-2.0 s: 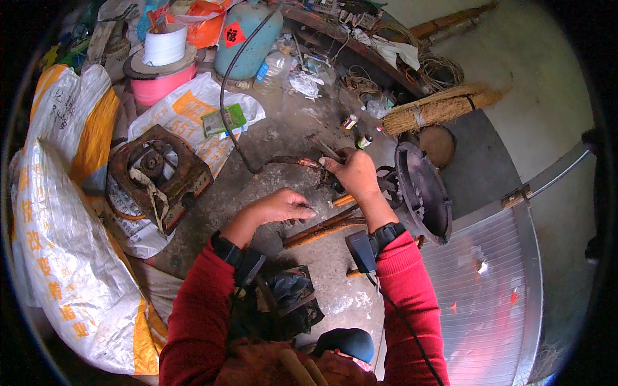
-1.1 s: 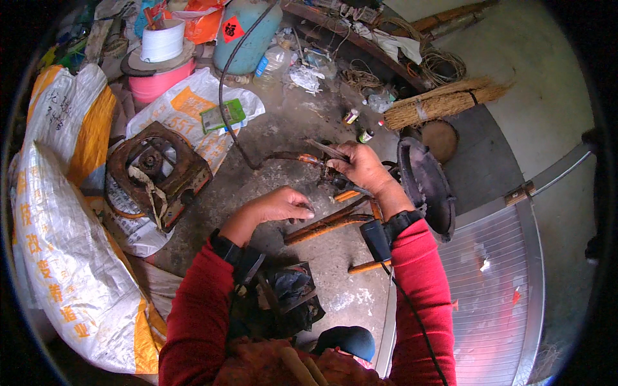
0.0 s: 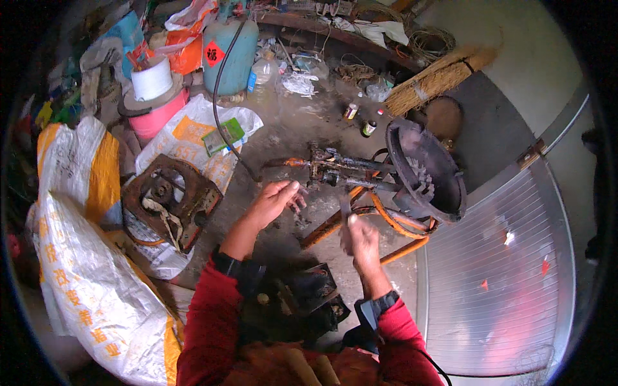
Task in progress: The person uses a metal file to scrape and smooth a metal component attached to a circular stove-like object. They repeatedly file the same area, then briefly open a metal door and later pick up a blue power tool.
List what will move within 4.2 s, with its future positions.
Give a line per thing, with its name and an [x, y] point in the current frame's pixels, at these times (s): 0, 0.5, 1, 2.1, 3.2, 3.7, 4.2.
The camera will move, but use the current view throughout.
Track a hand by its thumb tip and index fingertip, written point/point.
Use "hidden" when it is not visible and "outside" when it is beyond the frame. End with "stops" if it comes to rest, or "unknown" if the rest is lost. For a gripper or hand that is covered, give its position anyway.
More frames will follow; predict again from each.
flat metal file: [346, 220] [325, 263] [328, 260] [323, 258] [328, 257] [325, 258] [320, 262]
left hand: [296, 185]/[303, 194] [293, 136]/[282, 137] [298, 138]/[294, 143] [310, 139]/[300, 148] [322, 143]/[294, 149] [320, 138]/[307, 148] [311, 138]/[307, 139]
right hand: [351, 218]/[347, 237] [326, 256]/[322, 268] [331, 254]/[327, 266] [326, 256]/[326, 269] [331, 262]/[327, 270] [330, 261]/[327, 272] [325, 266]/[321, 272]

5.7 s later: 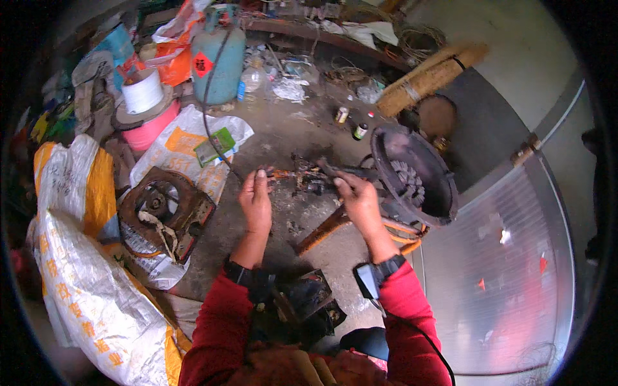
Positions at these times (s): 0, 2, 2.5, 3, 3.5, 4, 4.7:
flat metal file: [333, 174] [364, 257] [368, 261] [356, 265] [358, 253] [349, 205] [348, 216]
left hand: [260, 172]/[265, 166] [225, 165]/[276, 178] [317, 215]/[351, 234] [311, 224]/[327, 234] [306, 228]/[317, 237] [297, 214]/[311, 221] [282, 206]/[297, 211]
right hand: [340, 181]/[340, 173] [374, 249]/[361, 254] [379, 259]/[363, 260] [361, 264]/[352, 258] [360, 267]/[361, 253] [352, 210]/[348, 201] [351, 206]/[342, 207]

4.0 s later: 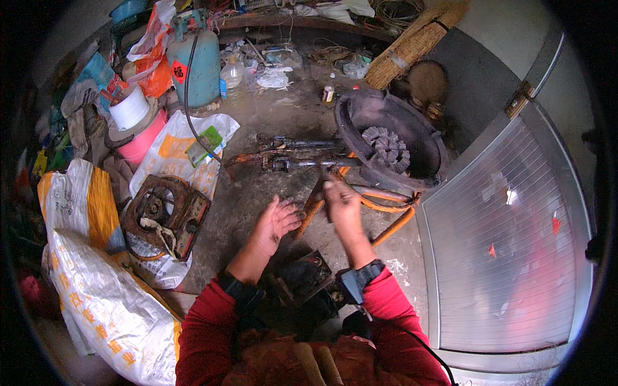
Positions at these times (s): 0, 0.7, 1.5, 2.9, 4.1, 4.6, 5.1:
flat metal file: [324, 179] [324, 190] [315, 182] [317, 218] [347, 178] [311, 234] [298, 258]
left hand: [273, 195]/[291, 201] [258, 189]/[277, 192] [254, 188]/[270, 190] [234, 175]/[255, 169] [232, 181]/[246, 176] [202, 198]/[211, 200] [177, 259]/[178, 261]
right hand: [327, 183]/[325, 175] [325, 180]/[318, 182] [320, 171]/[312, 175] [318, 205]/[310, 202] [351, 174]/[351, 169] [316, 235]/[314, 225] [304, 252]/[298, 259]

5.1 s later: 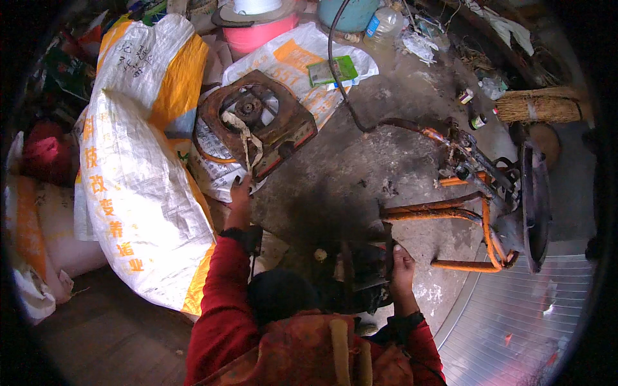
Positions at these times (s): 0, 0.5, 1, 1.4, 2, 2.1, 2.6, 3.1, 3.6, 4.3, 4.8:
flat metal file: [389, 248] [381, 247] [383, 249] [382, 249] [384, 254] [384, 255] [382, 253] [384, 253] [384, 255] [385, 313] [445, 374]
rusty square gas stove with blue sides: [256, 121] [256, 121] [256, 121] [256, 120] [260, 121] [259, 127] [255, 156] [256, 160] [256, 156] [256, 166] [181, 240]
dirty beige cloth strip: [246, 138] [208, 165] [325, 207] stops
orange gas hose: [206, 155] [206, 155] [206, 155] [204, 150] [201, 147] [199, 143] [213, 111] [214, 111] [306, 114] [307, 78] [404, 165]
left hand: [247, 173]/[246, 175] [217, 175]/[222, 174] [276, 202]/[274, 198] [266, 152]/[254, 131] [280, 147]/[267, 138] [278, 153]/[264, 148] [269, 187]/[253, 188] [303, 160]/[290, 155] [282, 156]/[268, 154] [237, 142]/[243, 148] [102, 236]/[129, 244]
right hand: [399, 247]/[388, 249] [387, 247]/[379, 250] [385, 248]/[378, 248] [381, 252]/[377, 250] [377, 256]/[373, 258] [375, 256]/[371, 258] [373, 253]/[370, 253] [372, 253]/[370, 252] [381, 259]/[375, 259] [385, 310]/[378, 308] [448, 377]/[442, 373]

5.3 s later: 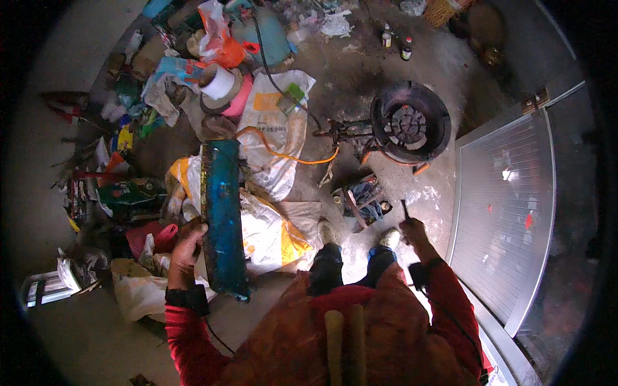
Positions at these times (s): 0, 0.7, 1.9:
flat metal file: [406, 214] [337, 198] [507, 263]
rusty square gas stove with blue sides: [223, 218] [223, 264] [301, 216]
orange gas hose: [288, 157] [332, 208] [466, 211]
left hand: [206, 231]/[211, 222] [186, 274]/[194, 252] [270, 193]/[272, 188]
right hand: [399, 225]/[399, 226] [335, 210]/[337, 208] [500, 268]/[494, 263]

